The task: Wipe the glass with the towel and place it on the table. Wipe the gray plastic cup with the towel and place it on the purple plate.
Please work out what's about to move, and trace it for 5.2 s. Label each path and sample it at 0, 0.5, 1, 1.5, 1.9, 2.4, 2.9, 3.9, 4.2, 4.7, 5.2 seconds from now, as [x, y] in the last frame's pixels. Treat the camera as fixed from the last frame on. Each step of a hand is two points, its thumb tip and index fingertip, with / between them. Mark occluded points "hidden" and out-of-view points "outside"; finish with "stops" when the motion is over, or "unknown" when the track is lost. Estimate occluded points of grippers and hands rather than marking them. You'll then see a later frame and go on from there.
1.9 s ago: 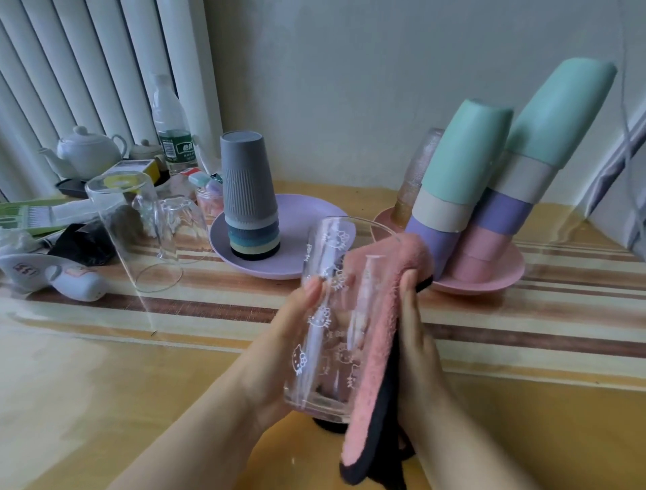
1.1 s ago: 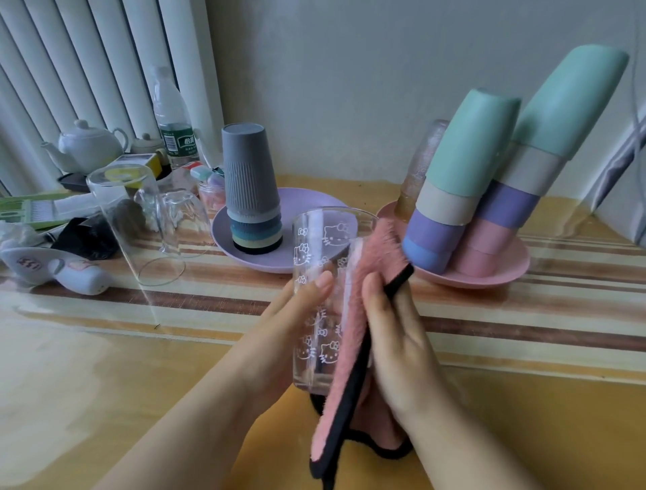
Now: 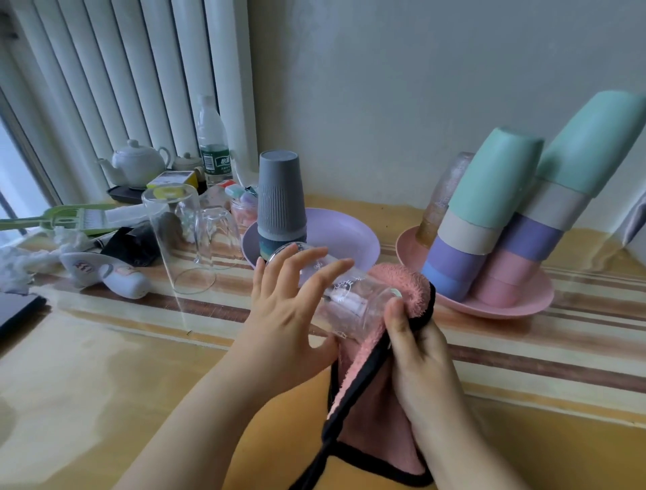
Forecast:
clear glass with white cartoon print: [341, 296] [265, 266] [230, 264] [223, 256] [234, 246] stops
pink towel with black trim: [378, 374] [366, 370] [372, 361] [370, 353] [372, 357] [386, 351] [396, 349] [389, 350] [388, 351] [386, 367] [421, 375]
gray ribbed plastic cup: [281, 193] [281, 193] [281, 193] [281, 193] [281, 193] [283, 193] [310, 194] [341, 161] [346, 118] [372, 273] [399, 302]
light blue ribbed plastic cup: [282, 235] [282, 235] [282, 235] [282, 235] [282, 235] [308, 236] [329, 237] [351, 226] [342, 206] stops
stack of dark blue, teal, cream and black cups: [275, 248] [275, 248] [275, 248] [275, 248] [275, 248] [303, 252] [325, 256] [348, 257] [337, 254] stops
left hand: [334, 338]/[350, 262] [297, 286]/[254, 233] [264, 259]/[209, 233] [256, 250]/[198, 231] [245, 269]/[198, 244] [310, 220]/[249, 199] [332, 221]/[297, 208] [367, 193]/[329, 174] [371, 164]/[322, 131] [395, 321]/[383, 276] [399, 354]/[402, 301]
right hand: [390, 301]/[364, 287] [390, 303]/[362, 306] [399, 299]/[374, 300] [394, 296]/[378, 293] [396, 298]/[375, 293] [420, 290]/[398, 277] [445, 285]/[418, 277] [429, 289]/[410, 308] [417, 290]/[403, 305] [395, 296]/[400, 243] [447, 276]/[418, 255]

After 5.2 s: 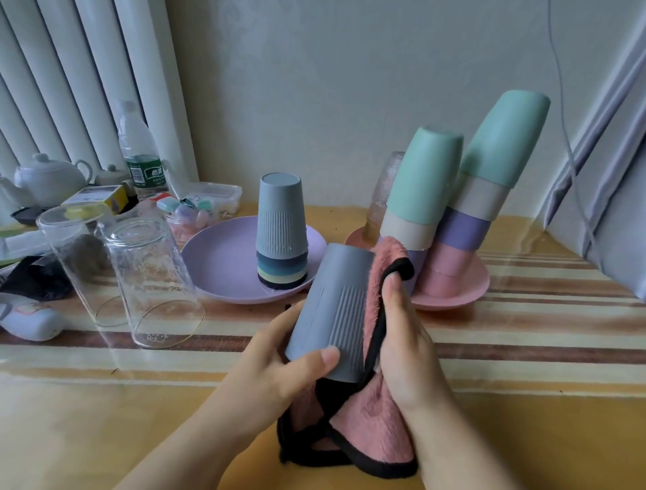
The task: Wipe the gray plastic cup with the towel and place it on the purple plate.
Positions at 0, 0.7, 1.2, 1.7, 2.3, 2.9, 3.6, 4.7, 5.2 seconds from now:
pink towel with black trim: [365, 384] [324, 384] [323, 364] [346, 357] [329, 372] [324, 368] [318, 364] [315, 369] [360, 365]
gray ribbed plastic cup: [335, 311] [292, 276] [303, 279] [292, 283] [307, 299] [289, 282] [301, 281] [296, 277] [339, 312]
left hand: [340, 366]/[344, 307] [301, 313]/[304, 282] [298, 310]/[304, 286] [284, 307]/[283, 279] [318, 328]/[324, 289] [270, 303]/[300, 281] [310, 312]/[316, 286] [303, 317]/[303, 282] [331, 338]/[344, 308]
right hand: [382, 278]/[356, 258] [315, 289]/[309, 281] [313, 313]/[329, 258] [361, 281]/[371, 256] [334, 290]/[331, 235] unknown

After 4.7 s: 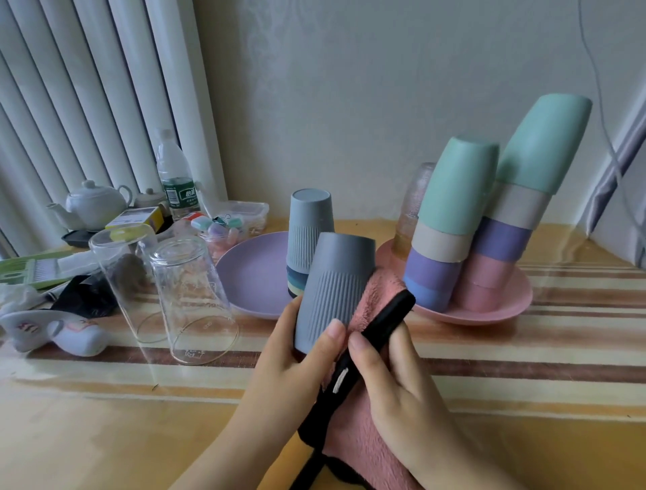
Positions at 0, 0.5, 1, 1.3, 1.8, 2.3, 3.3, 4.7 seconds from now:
pink towel with black trim: [358, 389] [407, 386] [370, 396] [371, 399] [376, 407] [357, 402] [349, 414] [399, 403]
gray ribbed plastic cup: [335, 293] [383, 328] [352, 296] [349, 303] [349, 312] [327, 304] [322, 298] [350, 365]
left hand: [344, 334]/[340, 298] [377, 357]/[384, 325] [328, 302]/[336, 300] [352, 333]/[356, 301] [329, 320]/[353, 314] [334, 322]/[326, 291] [318, 302]/[314, 279] [366, 391]/[362, 324]
right hand: [352, 337]/[353, 288] [412, 288]/[354, 280] [380, 327]/[368, 294] [370, 330]/[359, 292] [374, 312]/[350, 315] [358, 335]/[344, 297] [346, 338]/[331, 317] [393, 305]/[371, 313]

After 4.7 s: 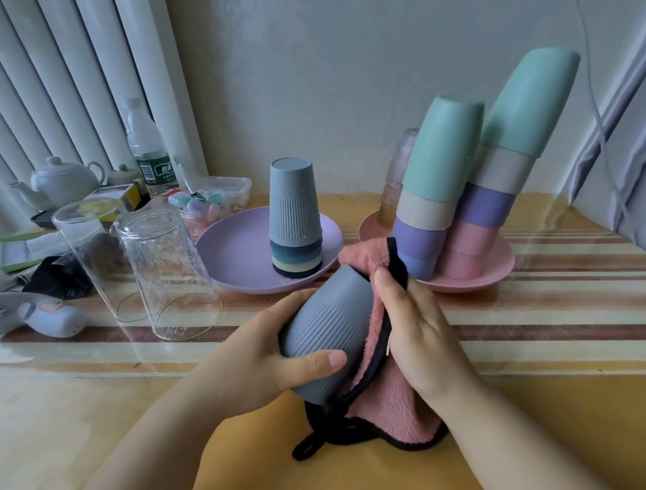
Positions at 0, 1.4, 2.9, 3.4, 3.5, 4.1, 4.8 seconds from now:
pink towel with black trim: [380, 364] [347, 370] hidden hidden hidden hidden [338, 344]
gray ribbed plastic cup: [331, 331] [253, 276] hidden hidden hidden [251, 208] [251, 208]
left hand: [347, 355]/[344, 291] [291, 293]/[242, 275] unknown
right hand: [374, 269]/[352, 278] [346, 300]/[347, 317] unknown

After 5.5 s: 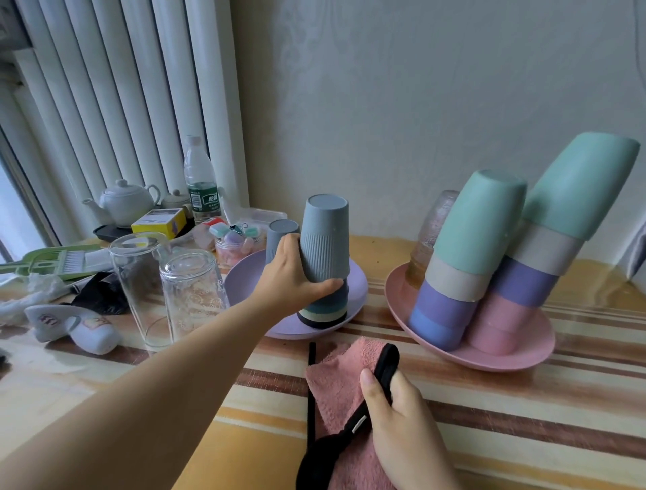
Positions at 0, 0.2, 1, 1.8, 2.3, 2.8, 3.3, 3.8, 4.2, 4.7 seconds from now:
pink towel with black trim: [345, 416] [344, 416] [384, 414] [374, 456] [371, 453] [359, 452] [344, 457] [361, 459] [347, 458] [367, 466]
light blue ribbed plastic cup: [325, 238] [322, 232] [341, 326] [354, 340] [362, 346] [346, 328] [338, 328] [353, 346] [343, 320] [353, 358]
left hand: [340, 278]/[307, 246] [338, 275]/[309, 240] [361, 405]/[337, 337] [360, 440]/[366, 370] [349, 426]/[351, 351] [320, 404]/[341, 339] [343, 387]/[335, 327] [347, 403]/[357, 351] [317, 365]/[318, 312] [362, 414]/[352, 341]
right hand: [364, 365]/[363, 387] [364, 365]/[361, 383] [414, 342]/[404, 333] [395, 341]/[377, 312] [408, 347]/[382, 321] [392, 346]/[360, 329] [362, 368]/[357, 321] [399, 354]/[369, 322] [374, 369]/[353, 343] [406, 352]/[395, 319]

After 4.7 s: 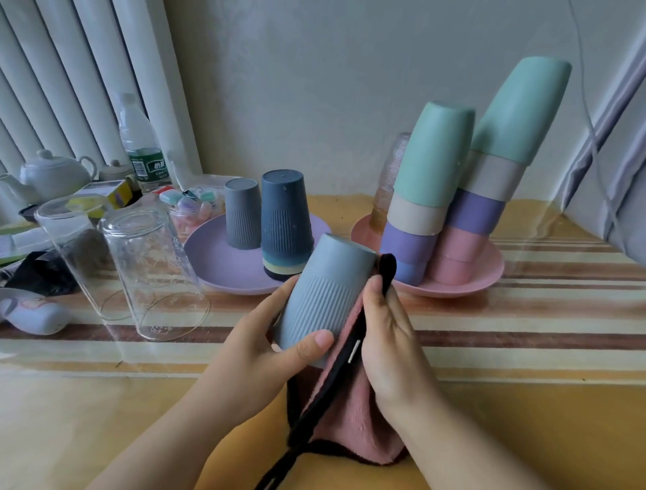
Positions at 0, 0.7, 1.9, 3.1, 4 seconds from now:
pink towel with black trim: [345, 382] [327, 384] [339, 383] [334, 389] [342, 409]
light blue ribbed plastic cup: [325, 299] [306, 272] [314, 277] [306, 286] [312, 317]
left hand: [336, 337]/[322, 276] [275, 295]/[276, 253] [294, 307]/[282, 260] [292, 305]/[279, 254] [319, 338]/[325, 288]
right hand: [373, 274]/[361, 248] [347, 296]/[322, 283] [346, 278]/[319, 278] [345, 284]/[309, 290] [345, 283]/[295, 301]

